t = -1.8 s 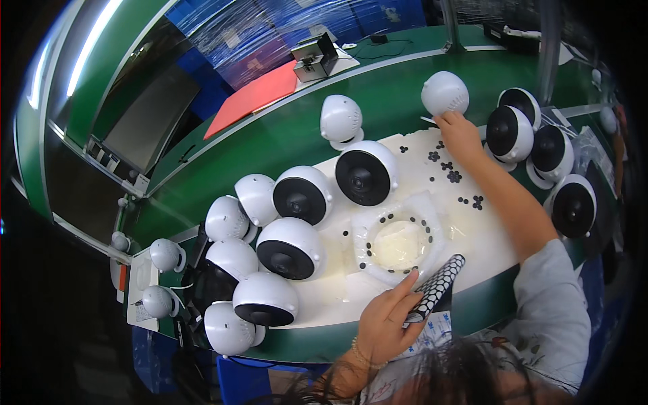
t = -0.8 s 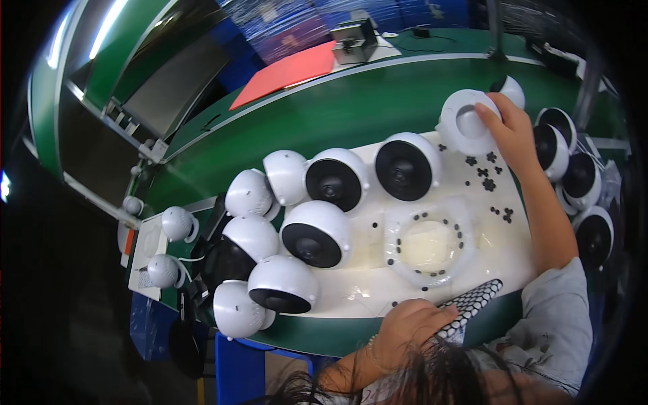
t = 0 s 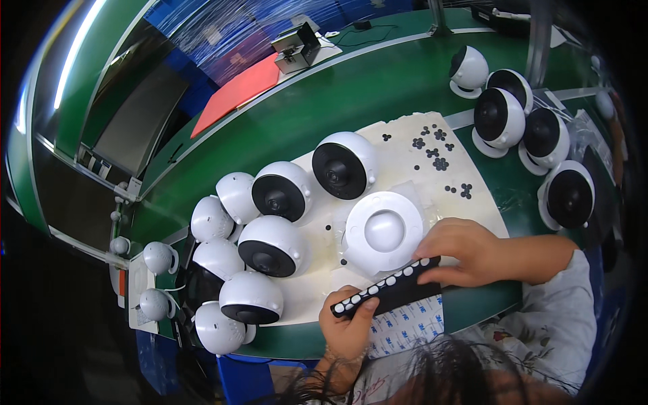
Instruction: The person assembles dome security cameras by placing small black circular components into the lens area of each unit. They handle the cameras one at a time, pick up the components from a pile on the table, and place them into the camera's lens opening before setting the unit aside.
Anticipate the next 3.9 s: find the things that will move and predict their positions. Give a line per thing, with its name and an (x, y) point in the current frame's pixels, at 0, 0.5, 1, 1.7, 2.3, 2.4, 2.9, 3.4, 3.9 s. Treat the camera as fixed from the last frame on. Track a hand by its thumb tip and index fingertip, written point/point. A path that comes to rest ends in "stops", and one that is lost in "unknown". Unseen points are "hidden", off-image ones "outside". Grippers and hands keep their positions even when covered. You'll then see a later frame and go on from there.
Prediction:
white dome camera: (384, 233) (384, 233) (384, 233) (382, 234) (381, 234) (381, 234) (373, 236) (368, 240) (380, 233)
black adhesive pad sheet: (390, 290) (384, 298) (388, 288) (413, 283) (414, 288) (414, 289) (409, 294) (408, 297) (405, 292)
left hand: (375, 301)/(360, 295) (372, 302)/(358, 300) (370, 299)/(356, 299) (391, 302)/(383, 297) (393, 311)/(389, 300) (393, 312)/(390, 301) (393, 312)/(390, 300) (396, 311)/(392, 300) (393, 305)/(388, 295)
right hand: (427, 277)/(418, 250) (442, 276)/(434, 277) (445, 267)/(437, 264) (408, 209)/(394, 151) (398, 207)/(375, 152) (398, 206)/(374, 155) (388, 222)/(357, 195) (379, 241)/(351, 226) (414, 264)/(412, 256)

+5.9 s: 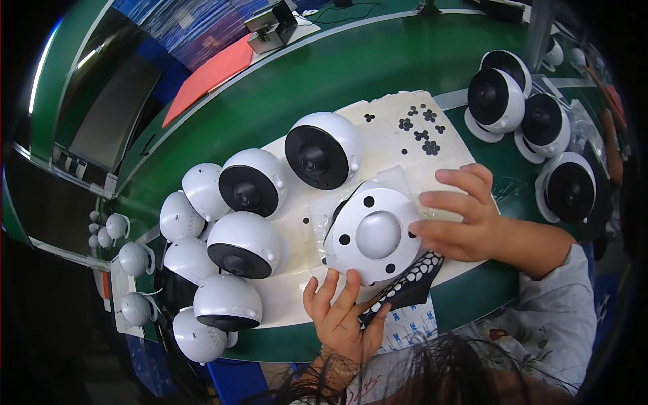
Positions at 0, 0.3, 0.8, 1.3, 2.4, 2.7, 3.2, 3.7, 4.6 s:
white dome camera: (373, 234) (376, 232) (407, 57) (469, 50) stops
white dome camera: (322, 151) (322, 151) (322, 151) (311, 128) (369, 226) (369, 226) (369, 226) (369, 226) (373, 231)
black adhesive pad sheet: (405, 287) (408, 285) (415, 288) (414, 284) (382, 296) (380, 301) (370, 308) (376, 309) (402, 286)
left hand: (384, 305)/(372, 297) (385, 306)/(375, 297) (396, 310)/(390, 301) (399, 307)/(395, 284) (365, 303)/(356, 297) (367, 307)/(359, 301) (373, 307)/(359, 304) (378, 310)/(370, 299) (378, 308)/(376, 298)
right hand: (429, 236)/(424, 219) (415, 232)/(400, 214) (421, 93)/(413, 83) (368, 162)/(347, 152) (417, 285)/(403, 260) (420, 286)/(413, 279) (418, 298)/(402, 299) (421, 321)/(398, 319) (403, 202)/(376, 172)

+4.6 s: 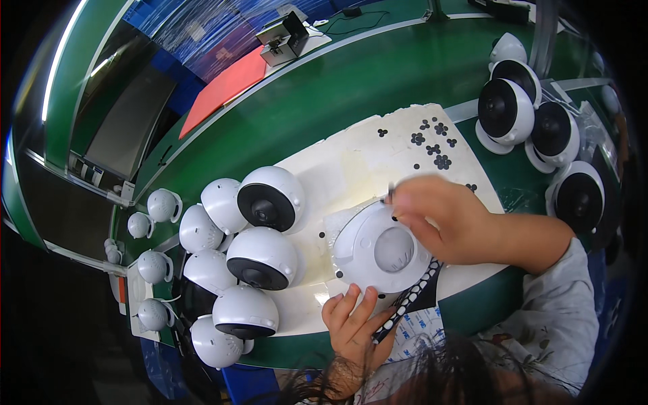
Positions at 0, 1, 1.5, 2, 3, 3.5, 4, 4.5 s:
white dome camera: (383, 248) (371, 248) (378, 244) (379, 244) (382, 244) (381, 245) (381, 245) (422, 62)
left hand: (389, 319)/(386, 309) (393, 318)/(390, 306) (390, 314)/(388, 305) (391, 313)/(387, 305) (395, 312)/(379, 301) (395, 314)/(383, 301) (393, 315)/(380, 302) (403, 321)/(403, 299)
right hand: (410, 221)/(383, 196) (393, 252)/(363, 249) (407, 279)/(408, 272) (411, 287)/(403, 274) (430, 265)/(432, 254) (428, 262)/(426, 252) (421, 247)/(411, 228) (422, 100)/(416, 94)

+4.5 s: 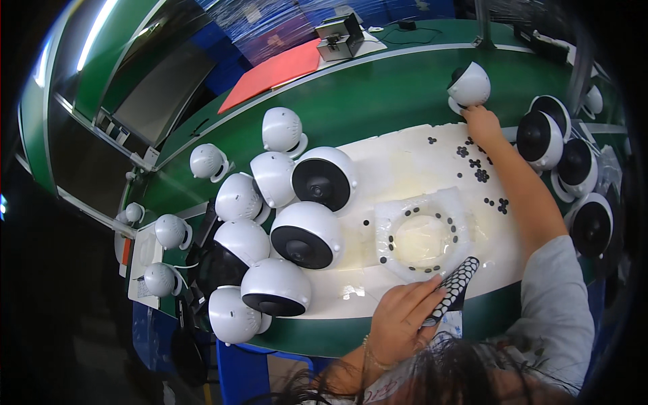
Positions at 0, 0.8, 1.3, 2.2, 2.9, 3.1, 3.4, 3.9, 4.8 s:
white dome camera: (469, 86) (586, 106) stops
white dome camera: (282, 132) (353, 108) (439, 236) (432, 236) (432, 236) (434, 237) (435, 239) (432, 238) (427, 236)
black adhesive pad sheet: (452, 290) (424, 296) (443, 289) (421, 305) (437, 302) (452, 289) (449, 294) (448, 295) (443, 298)
left hand: (434, 313)/(441, 289) (405, 321)/(408, 296) (422, 307)/(416, 290) (426, 302)/(421, 295) (429, 307)/(410, 308) (435, 307)/(412, 303) (432, 310)/(412, 303) (427, 312)/(415, 303) (426, 310)/(414, 307)
right hand: (466, 120)/(461, 114) (358, 114)/(360, 103) (449, 209)/(444, 205) (446, 315)/(437, 309) (467, 278)/(471, 257) (458, 204)/(450, 149) (460, 210)/(449, 155) (455, 229)/(444, 201) (433, 243)/(418, 220)

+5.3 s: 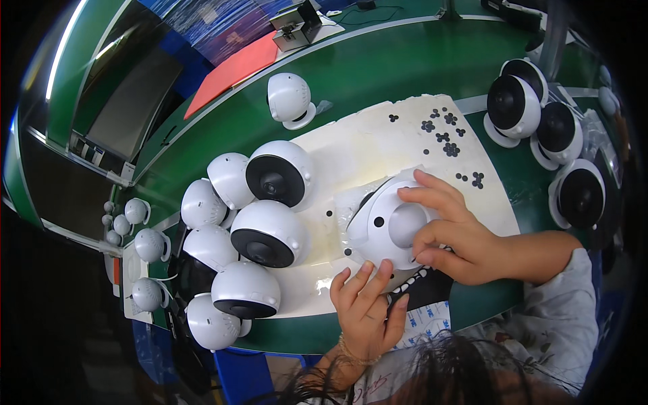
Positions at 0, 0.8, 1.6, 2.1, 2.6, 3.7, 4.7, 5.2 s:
white dome camera: (395, 224) (398, 220) (410, 214) (409, 216) (407, 215) (410, 217) (356, 66) (376, 59)
white dome camera: (290, 99) (290, 99) (290, 99) (290, 99) (290, 99) (290, 99) (290, 99) (454, 44)
black adhesive pad sheet: (419, 287) (414, 291) (422, 283) (428, 279) (427, 279) (429, 278) (426, 286) (433, 281)
right hand: (424, 260)/(422, 251) (428, 286)/(428, 271) (451, 235)/(446, 227) (446, 242)/(444, 230) (444, 234)/(443, 226) (434, 230)/(424, 216) (367, 112)/(367, 104) (437, 83)/(448, 73)

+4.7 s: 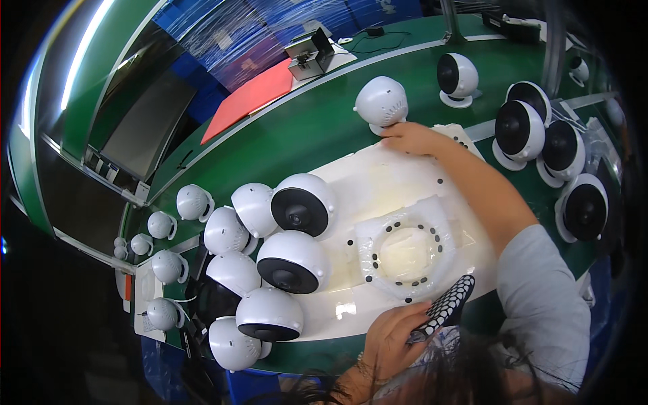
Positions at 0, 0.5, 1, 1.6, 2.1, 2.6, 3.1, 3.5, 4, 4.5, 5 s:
white dome camera: (382, 103) (401, 97) stops
white dome camera: (458, 78) (468, 74) (476, 69) (436, 212) (421, 252) stops
black adhesive pad sheet: (443, 308) (451, 303) (455, 303) (443, 310) (418, 306) (414, 313) (413, 311) (417, 315) (415, 312) (415, 319) (436, 304)
left hand: (432, 330)/(423, 316) (436, 325)/(429, 309) (433, 327)/(433, 309) (426, 329)/(429, 311) (406, 321)/(398, 310) (402, 323)/(392, 315) (394, 321)/(385, 316) (404, 326)/(393, 324) (400, 324)/(387, 322) (405, 323)/(395, 320) (414, 326)/(417, 310)
right hand: (387, 141)/(386, 133) (451, 109)/(462, 99) (461, 94)/(466, 92) (429, 156)/(415, 146) (431, 235)/(417, 202) (460, 299)/(448, 264) (459, 305)/(453, 275) (463, 295)/(448, 244) (467, 280)/(457, 276) (461, 298)/(450, 294) (450, 226)/(441, 164)

